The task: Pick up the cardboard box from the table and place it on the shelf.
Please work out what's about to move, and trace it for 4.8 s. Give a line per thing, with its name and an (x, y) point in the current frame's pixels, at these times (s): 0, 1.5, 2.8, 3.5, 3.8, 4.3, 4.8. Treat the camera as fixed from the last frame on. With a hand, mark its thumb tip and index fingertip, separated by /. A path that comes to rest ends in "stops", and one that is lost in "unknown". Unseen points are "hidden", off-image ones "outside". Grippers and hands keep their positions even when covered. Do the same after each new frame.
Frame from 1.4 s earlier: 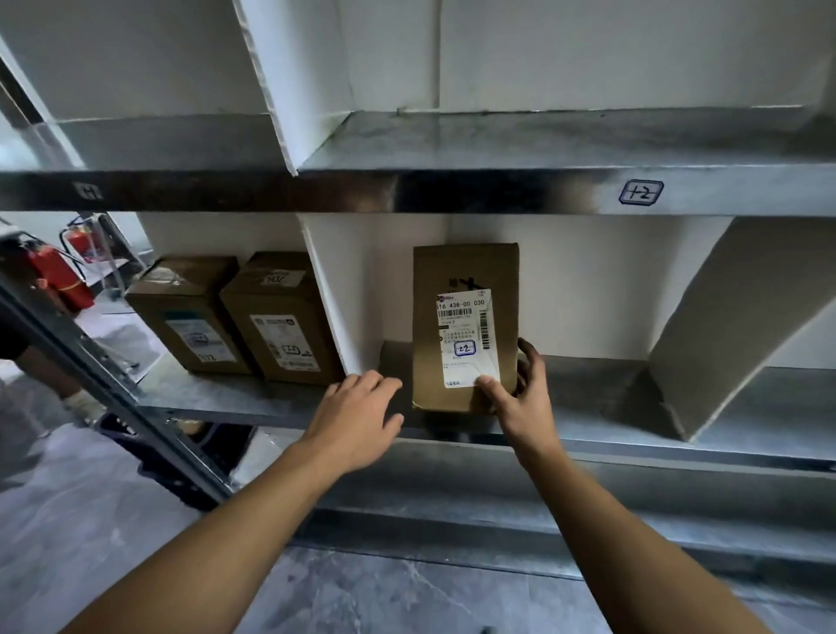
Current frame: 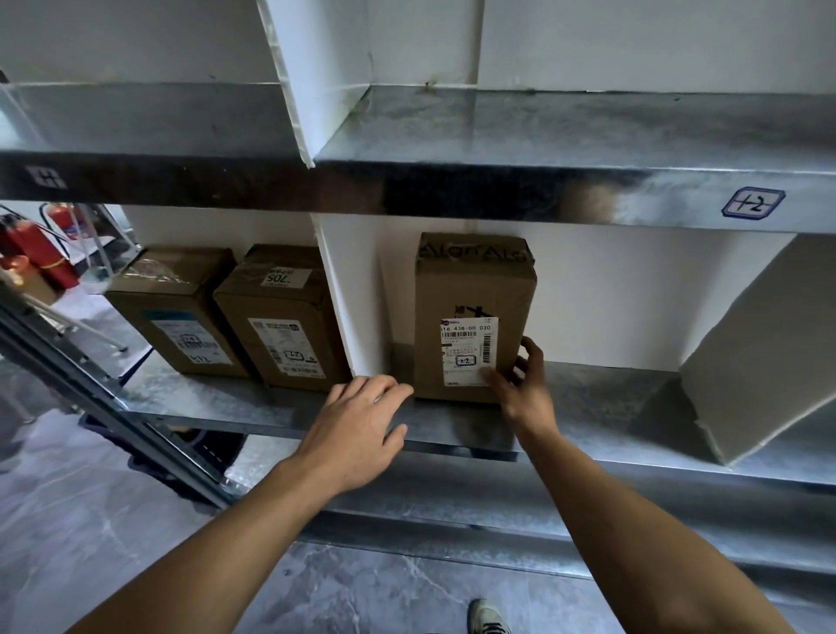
tall brown cardboard box with black lettering: (470, 318) (564, 375) hidden hidden hidden hidden hidden
left hand: (408, 416)/(414, 376) outside outside outside outside outside outside
right hand: (482, 372)/(513, 339) outside unknown

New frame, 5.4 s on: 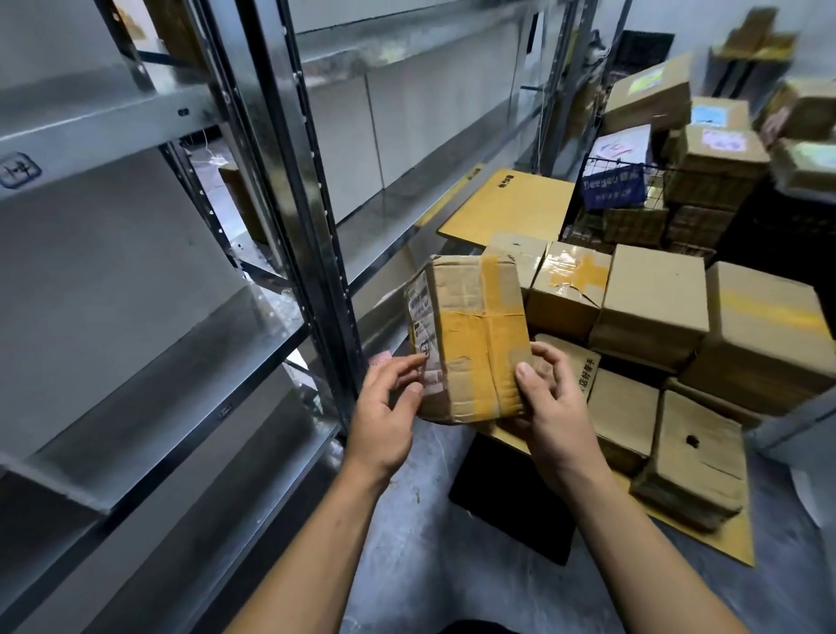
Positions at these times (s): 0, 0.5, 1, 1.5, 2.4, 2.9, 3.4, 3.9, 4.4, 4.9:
cardboard box with yellow tape and white label: (468, 339) (453, 347) (435, 343) (433, 331) (387, 326) (187, 395) hidden hidden hidden hidden
left hand: (418, 382)/(425, 356) (431, 402)/(410, 354) (422, 401)/(398, 353) (421, 393)/(397, 345) (299, 410)/(272, 369) (44, 582)/outside unknown
right hand: (516, 361)/(524, 344) (514, 372)/(520, 340) (462, 393)/(484, 335) (446, 382)/(481, 321) (406, 373)/(431, 314) (232, 446)/(261, 354) outside unknown

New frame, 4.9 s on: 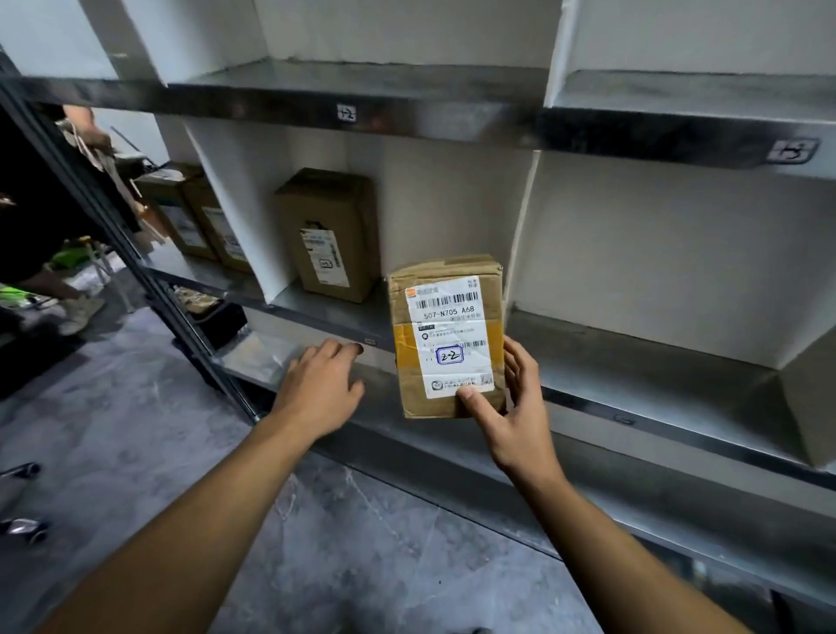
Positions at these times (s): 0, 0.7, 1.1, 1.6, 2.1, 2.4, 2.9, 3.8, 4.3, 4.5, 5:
cardboard box with yellow tape and white label: (448, 337) (389, 276) (411, 254) (423, 253) (415, 257) (407, 261) (407, 261) hidden hidden hidden hidden
left hand: (362, 375)/(358, 339) (318, 331)/(326, 304) (345, 292)/(354, 270) (356, 284)/(363, 264) (326, 288)/(337, 269) (321, 304)/(338, 284) (384, 394)/(413, 375) outside unknown
right hand: (461, 391)/(497, 339) (410, 319)/(448, 292) (427, 295)/(462, 277) (431, 303)/(460, 281) (424, 300)/(459, 288) (401, 337)/(428, 329) (429, 465)/(466, 459) unknown

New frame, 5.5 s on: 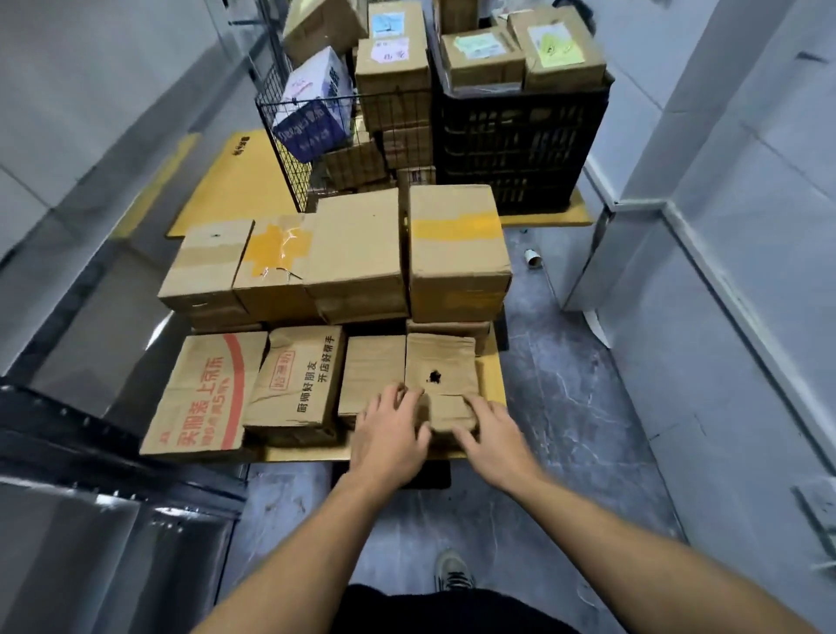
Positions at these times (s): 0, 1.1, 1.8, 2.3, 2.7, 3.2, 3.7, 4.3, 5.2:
worn cardboard box with a hole: (441, 380) (430, 352) (410, 340) (379, 360) (307, 404) (86, 620) outside outside outside
left hand: (429, 420)/(421, 388) (408, 391)/(378, 353) (368, 380)/(359, 351) (365, 409)/(332, 368) (305, 458)/(261, 418) outside outside outside outside
right hand: (453, 425)/(463, 394) (471, 392)/(461, 361) (445, 364)/(452, 326) (440, 371)/(435, 334) (351, 429)/(349, 369) outside/(153, 543) outside outside outside

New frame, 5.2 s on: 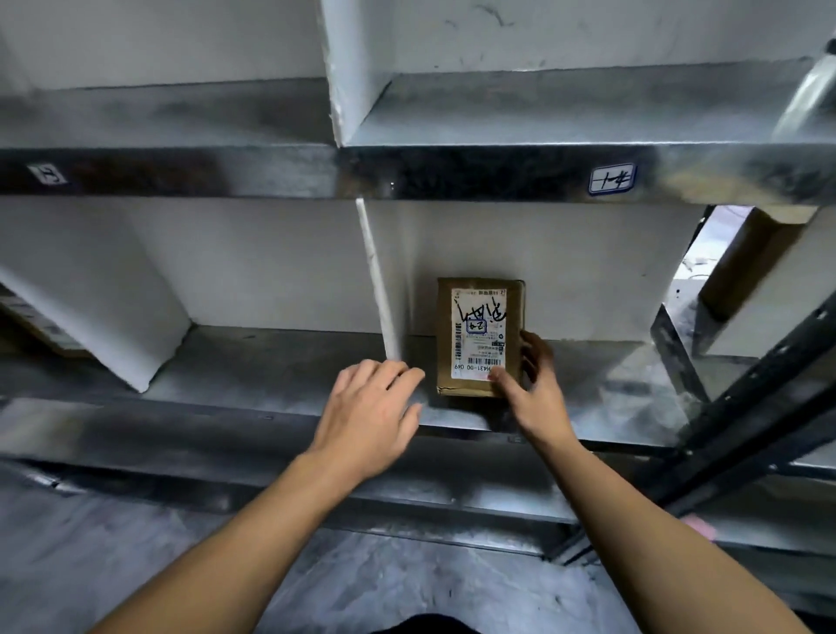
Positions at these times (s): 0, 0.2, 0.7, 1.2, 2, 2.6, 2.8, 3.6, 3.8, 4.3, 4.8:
worn cardboard box with a hole: (479, 337) (472, 339) (454, 336) stops
left hand: (416, 405)/(414, 377) (417, 400)/(417, 372) (415, 412)/(416, 376) (406, 441)/(415, 403) outside outside outside outside unknown
right hand: (491, 371)/(516, 336) (483, 382)/(507, 341) (467, 378)/(490, 346) (484, 419)/(508, 391) outside outside outside unknown

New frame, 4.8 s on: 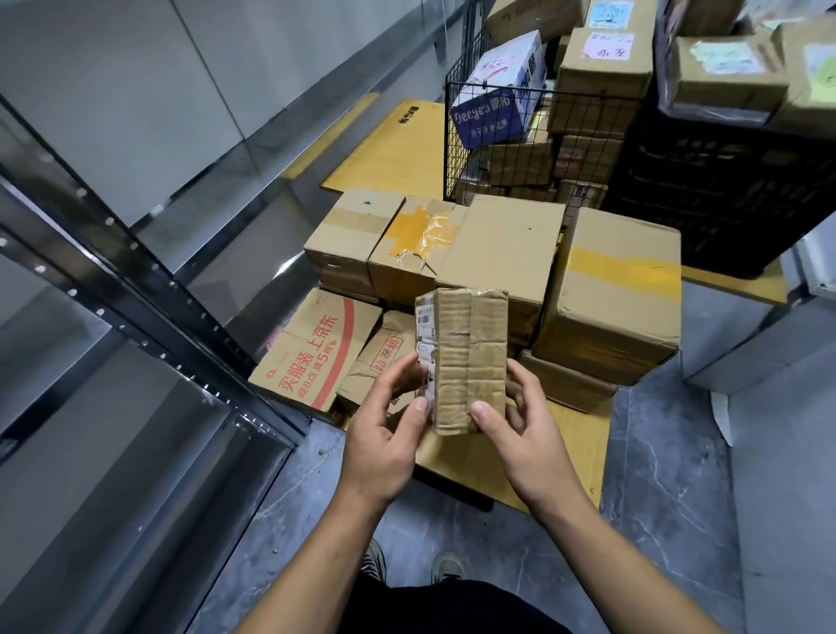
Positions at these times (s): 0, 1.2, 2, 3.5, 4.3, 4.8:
small plain cardboard box with white label: (461, 361) (242, 376) outside outside outside outside
left hand: (423, 398)/(416, 353) (238, 428)/(199, 387) outside outside outside (154, 417)/(166, 387)
right hand: (469, 404)/(494, 358) (269, 413)/(281, 358) (10, 399)/(3, 335) outside (32, 371)/(38, 340) (240, 435)/(266, 406)

